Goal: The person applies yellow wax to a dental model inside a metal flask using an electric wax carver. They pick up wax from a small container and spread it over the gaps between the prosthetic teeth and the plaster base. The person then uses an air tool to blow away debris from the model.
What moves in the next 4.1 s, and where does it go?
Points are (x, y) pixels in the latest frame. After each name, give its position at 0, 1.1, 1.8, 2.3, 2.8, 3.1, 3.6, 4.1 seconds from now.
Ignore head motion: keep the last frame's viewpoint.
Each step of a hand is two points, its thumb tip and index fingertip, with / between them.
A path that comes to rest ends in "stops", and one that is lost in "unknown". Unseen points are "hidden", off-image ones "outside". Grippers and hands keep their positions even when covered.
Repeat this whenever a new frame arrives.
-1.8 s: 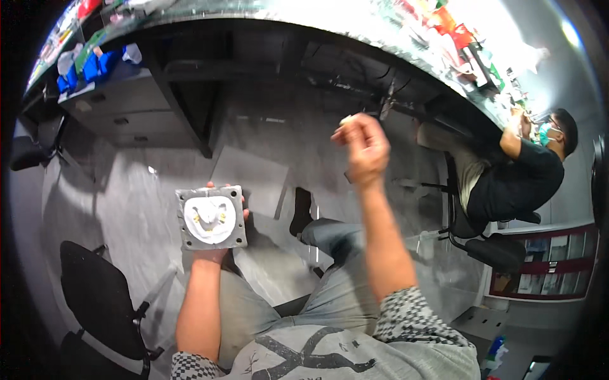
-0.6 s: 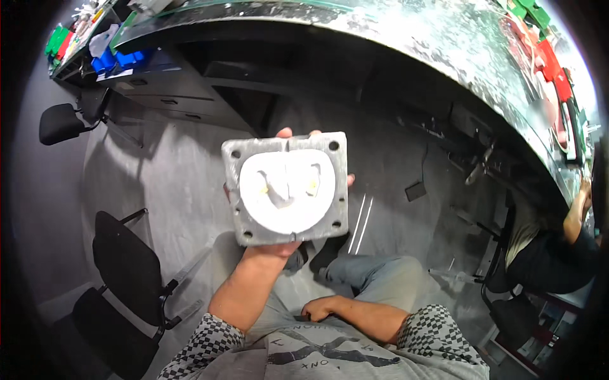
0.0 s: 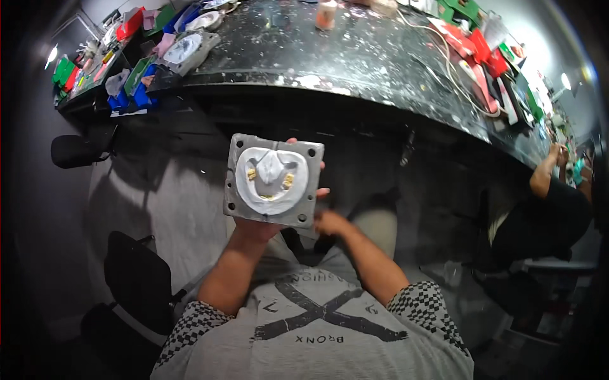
square metal flask with white dental model: (273, 180) (280, 227) (291, 226) (287, 226) (287, 224) (284, 225) stops
metal air blow gun: (407, 152) (392, 224) (317, 271) (314, 270) (312, 273) (302, 273) (295, 271) (292, 268)
left hand: (232, 163)/(282, 140) (250, 205)/(285, 203) (260, 200)/(296, 205) (256, 200)/(294, 203) (253, 200)/(290, 201) stops
right hand: (313, 225)/(315, 224) (391, 235)/(393, 219) (318, 281)/(328, 265) (314, 280)/(324, 265) (310, 280)/(321, 265) (302, 281)/(312, 265) (294, 279)/(305, 262) (291, 277)/(300, 261)

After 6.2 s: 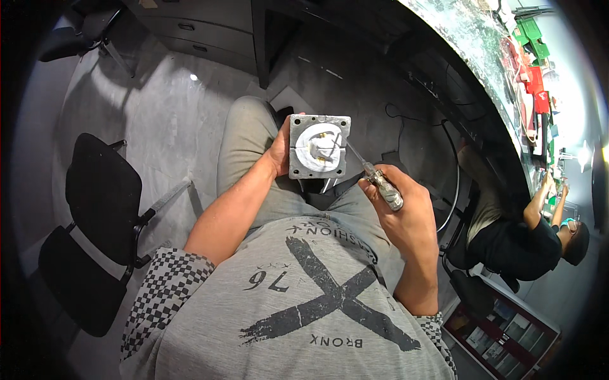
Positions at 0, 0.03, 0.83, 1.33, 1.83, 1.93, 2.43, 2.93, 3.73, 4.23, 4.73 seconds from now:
metal air blow gun: (375, 177) (375, 177) (370, 180) (368, 180) (371, 179) (370, 179) (361, 168) (355, 161) (343, 172) (347, 174) (359, 176)
right hand: (365, 186)/(373, 179) (365, 186)/(373, 178) (359, 189)/(369, 180) (356, 188)/(367, 180) (357, 188)/(369, 181) (359, 186)/(369, 180) (352, 178)/(360, 169) (343, 171)/(356, 159) (332, 183)/(343, 170) (336, 184)/(347, 170) (349, 184)/(357, 175)

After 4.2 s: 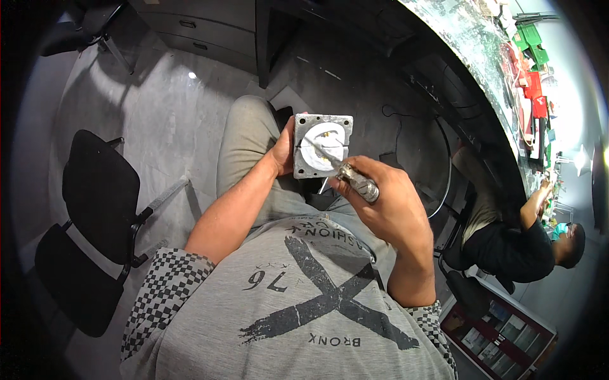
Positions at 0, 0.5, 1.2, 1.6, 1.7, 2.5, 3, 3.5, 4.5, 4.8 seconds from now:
metal air blow gun: (349, 174) (361, 177) (376, 167) (383, 175) (383, 175) (376, 177) (378, 181) (375, 187) (365, 198) (361, 199)
right hand: (339, 184)/(349, 171) (351, 184)/(358, 175) (365, 171)/(373, 167) (373, 182)/(381, 178) (372, 185)/(380, 180) (363, 186)/(372, 179) (366, 191)/(377, 183) (365, 197)/(376, 189) (354, 209)/(364, 198) (349, 209)/(360, 195)

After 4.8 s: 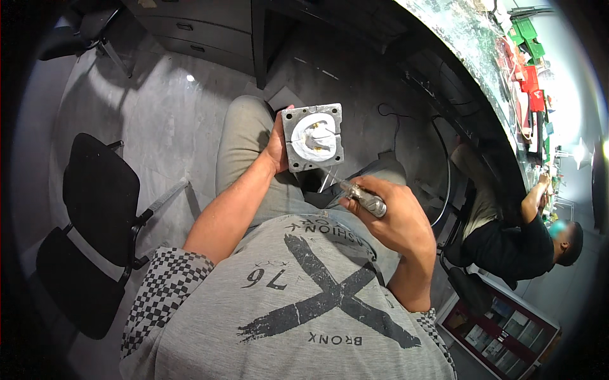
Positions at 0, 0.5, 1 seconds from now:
metal air blow gun: (357, 194) (363, 187) (398, 210)
right hand: (345, 204)/(356, 190) (350, 195)/(361, 185) (388, 215)/(392, 195)

